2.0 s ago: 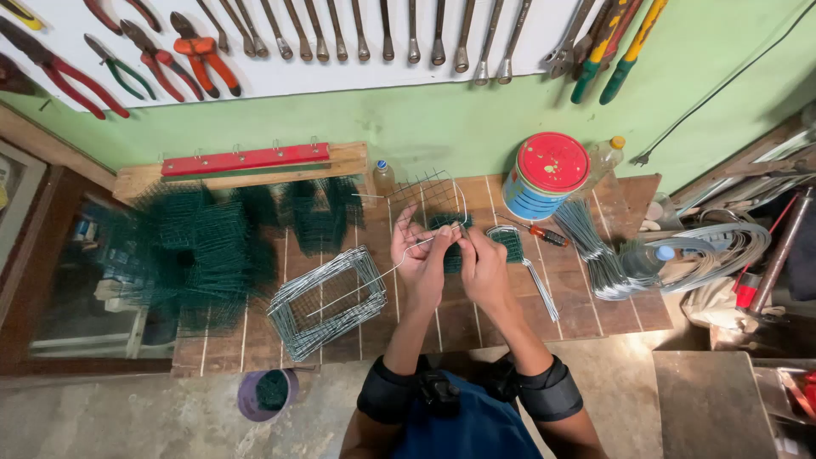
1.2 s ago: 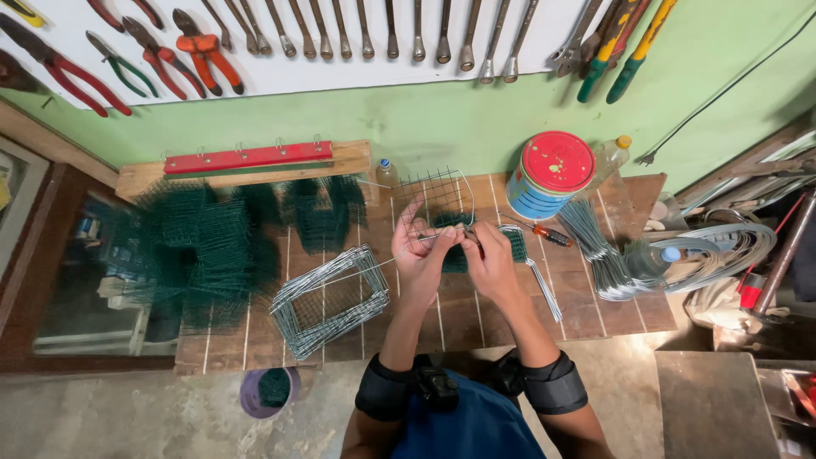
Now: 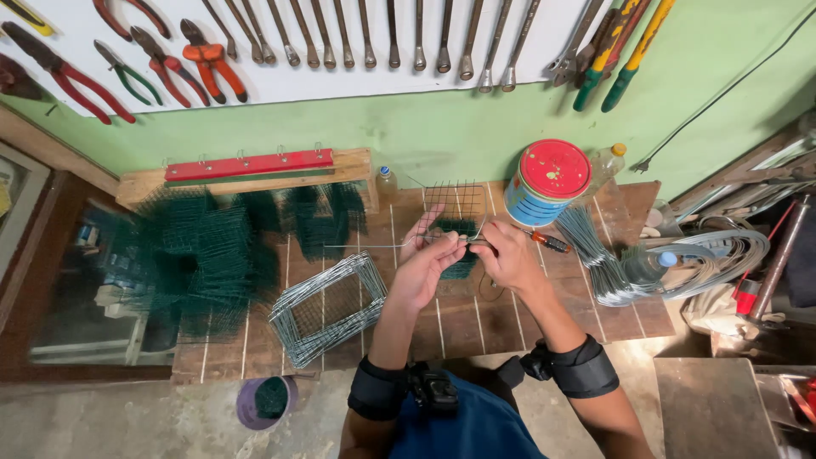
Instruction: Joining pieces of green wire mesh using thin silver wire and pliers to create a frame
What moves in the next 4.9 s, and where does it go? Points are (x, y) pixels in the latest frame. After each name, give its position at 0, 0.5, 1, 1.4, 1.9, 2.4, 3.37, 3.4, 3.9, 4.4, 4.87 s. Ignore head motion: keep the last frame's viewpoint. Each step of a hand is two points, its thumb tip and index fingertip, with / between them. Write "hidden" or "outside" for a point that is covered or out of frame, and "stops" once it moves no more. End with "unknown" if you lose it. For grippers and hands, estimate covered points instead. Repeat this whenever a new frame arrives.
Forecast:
green mesh panel with bent silver wire frame: (454, 212) (452, 211) (455, 212) (454, 211) (456, 215) (467, 189) (514, 172) (516, 172) (533, 176) (535, 183) (541, 190)
red-handled pliers: (482, 241) (481, 242) (485, 243) (488, 246) (518, 226) (518, 214) (558, 217) (560, 216) (580, 218) (584, 223) (589, 234)
left hand: (450, 237)/(442, 207) (451, 236)/(439, 204) (455, 238)/(441, 205) (457, 240)/(443, 204) (455, 244)/(441, 202) (450, 218)/(421, 194) (524, 207)/(498, 178) (527, 207)/(499, 178) (549, 206)/(519, 178) (547, 214)/(529, 192) (556, 224)/(538, 198)
right hand: (469, 248)/(486, 240) (470, 246)/(483, 241) (471, 249)/(486, 242) (472, 250)/(481, 239) (500, 213)/(494, 209) (497, 201)/(494, 201) (553, 216)/(546, 201) (554, 215)/(547, 201) (576, 217)/(568, 200) (574, 230)/(569, 211) (584, 235)/(574, 218)

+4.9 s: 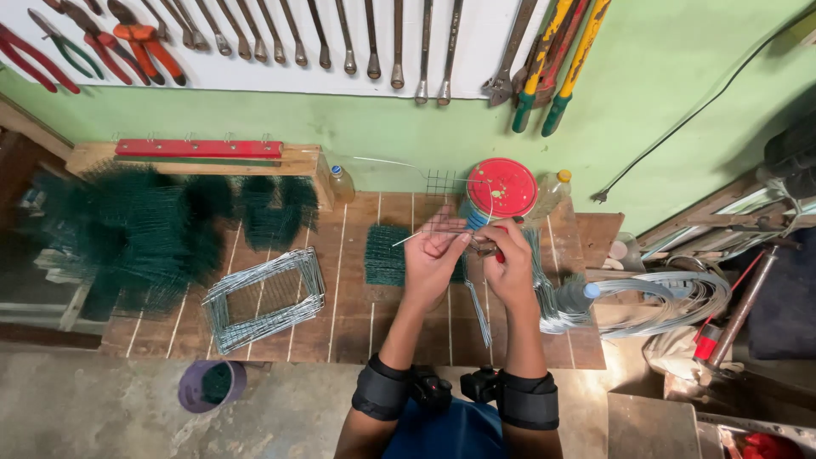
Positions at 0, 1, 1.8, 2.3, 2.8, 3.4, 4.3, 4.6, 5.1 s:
green mesh panel with bent silver wire frame: (454, 201) (458, 204) (467, 214) (458, 211) (444, 208) (432, 202) (433, 205) (435, 205) (436, 217)
red-handled pliers: (495, 250) (512, 246) (510, 244) (502, 243) (496, 241) (470, 251) (469, 254) (470, 255) (472, 267)
left hand: (465, 237)/(454, 210) (471, 239)/(456, 209) (474, 243)/(470, 222) (470, 241)/(462, 219) (459, 234)/(447, 221) (453, 230)/(437, 218) (453, 232)/(436, 221) (454, 233)/(437, 220) (460, 234)/(445, 225)
right hand: (491, 251)/(480, 232) (480, 242)/(502, 229) (485, 241)/(493, 245) (481, 238)/(483, 240) (487, 229)/(481, 237) (472, 240)/(471, 257) (467, 244)/(468, 261) (468, 242)/(468, 261) (473, 242)/(474, 266)

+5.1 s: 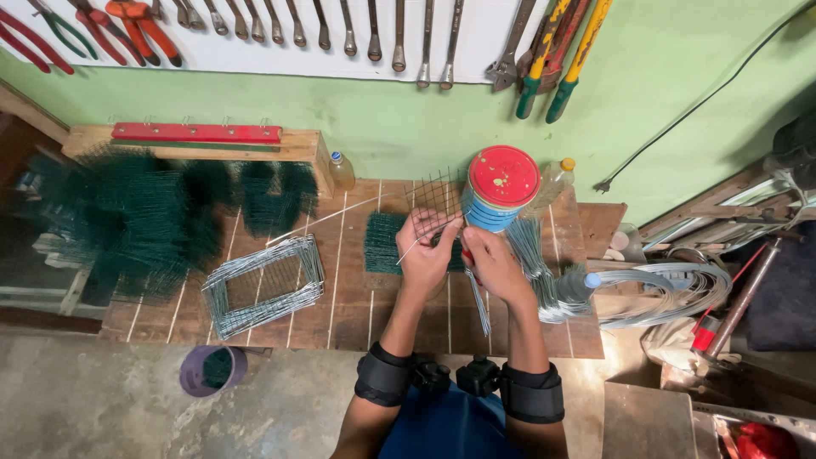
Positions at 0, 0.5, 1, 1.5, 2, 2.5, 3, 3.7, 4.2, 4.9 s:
green mesh panel with bent silver wire frame: (432, 204) (431, 197) (428, 203) (444, 235) (426, 202) (444, 210) (452, 209) (456, 206) (434, 201) (398, 207)
red-handled pliers: (468, 255) (464, 256) (462, 263) (470, 268) (477, 241) (490, 241) (499, 235) (495, 234) (477, 236) (426, 233)
left hand: (455, 222)/(440, 213) (451, 221)/(431, 208) (449, 225)/(430, 212) (456, 231)/(446, 229) (440, 226)/(427, 212) (454, 231)/(448, 216) (463, 232)/(456, 217) (462, 231)/(456, 222) (453, 230)/(445, 219) (409, 220)/(388, 229)
right hand: (469, 230)/(470, 254) (469, 230)/(464, 253) (468, 230)/(460, 256) (471, 233)/(468, 262) (462, 242)/(464, 223) (470, 243)/(474, 218) (476, 243)/(486, 216) (473, 238)/(482, 219) (462, 232)/(464, 223) (421, 228)/(423, 250)

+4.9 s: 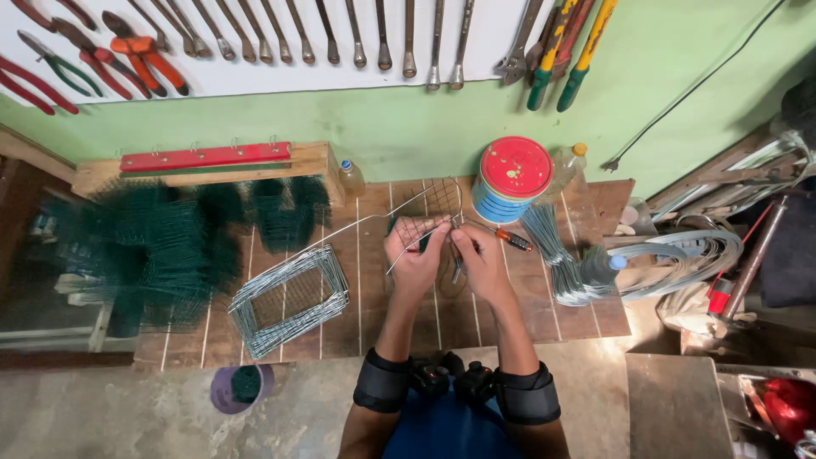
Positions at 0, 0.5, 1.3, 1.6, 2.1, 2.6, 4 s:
green mesh panel with bent silver wire frame: (431, 214) (405, 200) (420, 216) (419, 220) (416, 215) (403, 202) (414, 215)
red-handled pliers: (462, 237) (450, 243) (458, 232) (457, 234) (458, 234) (453, 249) (483, 232)
left hand: (444, 226)/(425, 237) (420, 225)/(406, 211) (415, 236)/(411, 221) (416, 240)/(412, 224) (418, 241)/(405, 224) (414, 233)/(397, 217) (383, 220)/(374, 200)
right hand: (456, 233)/(459, 254) (437, 241)/(440, 233) (438, 249)/(446, 227) (438, 254)/(452, 241) (438, 254)/(452, 240) (429, 256)/(451, 239) (463, 223)/(465, 232)

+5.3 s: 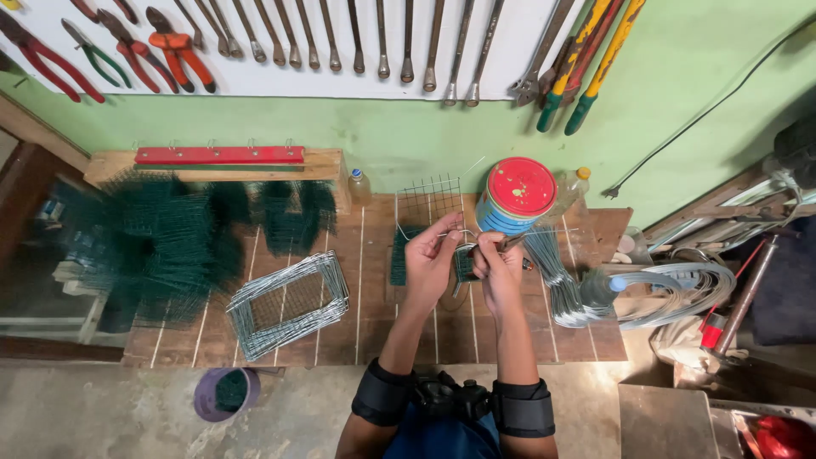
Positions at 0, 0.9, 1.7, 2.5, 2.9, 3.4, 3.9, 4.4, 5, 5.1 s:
green mesh panel with bent silver wire frame: (431, 207) (477, 202) (492, 212) (448, 207) (449, 210) (453, 210) (465, 215) (493, 232) (470, 209) (469, 210)
red-handled pliers: (504, 245) (540, 246) (553, 242) (504, 242) (491, 240) (495, 246) (500, 257) (516, 274) (523, 243) (523, 243)
left hand: (457, 234)/(457, 213) (505, 232)/(501, 210) (518, 235)/(522, 218) (477, 226)/(471, 210) (481, 228)/(476, 211) (487, 229)/(481, 213) (493, 233)/(493, 218) (501, 237)/(511, 225) (494, 237)/(487, 213) (493, 236)/(487, 214)
right hand: (484, 238)/(482, 244) (511, 233)/(511, 229) (532, 230)/(528, 239) (506, 241)/(494, 252) (495, 235)/(488, 253) (500, 236)/(491, 257) (505, 237)/(500, 263) (517, 238)/(512, 270) (508, 240)/(507, 225) (506, 242)/(508, 224)

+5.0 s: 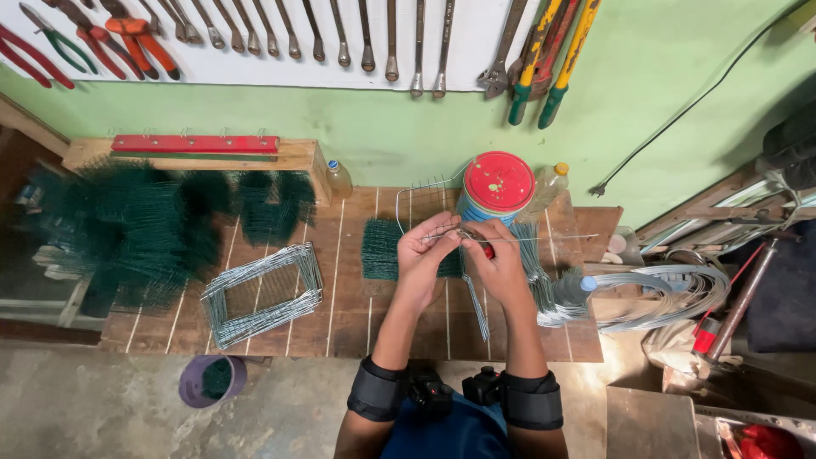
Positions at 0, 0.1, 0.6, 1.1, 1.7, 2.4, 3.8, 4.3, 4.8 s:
green mesh panel with bent silver wire frame: (430, 208) (429, 208) (438, 210) (428, 209) (431, 209) (445, 214) (424, 210) (450, 219) (453, 227)
red-handled pliers: (481, 244) (481, 244) (486, 245) (481, 245) (486, 248) (494, 251) (483, 253) (509, 236) (516, 238)
left hand: (453, 236)/(450, 212) (452, 236)/(450, 213) (455, 239)/(455, 215) (456, 237)/(451, 212) (463, 241)/(458, 216) (466, 244)/(468, 222) (457, 240)/(454, 218) (466, 252)/(467, 225) (470, 260)/(475, 232)
right hand: (465, 241)/(466, 225) (464, 242)/(467, 224) (469, 243)/(470, 225) (464, 241)/(464, 234) (470, 242)/(473, 229) (476, 249)/(482, 235) (468, 249)/(471, 238) (482, 262)/(483, 235) (489, 270)/(491, 244)

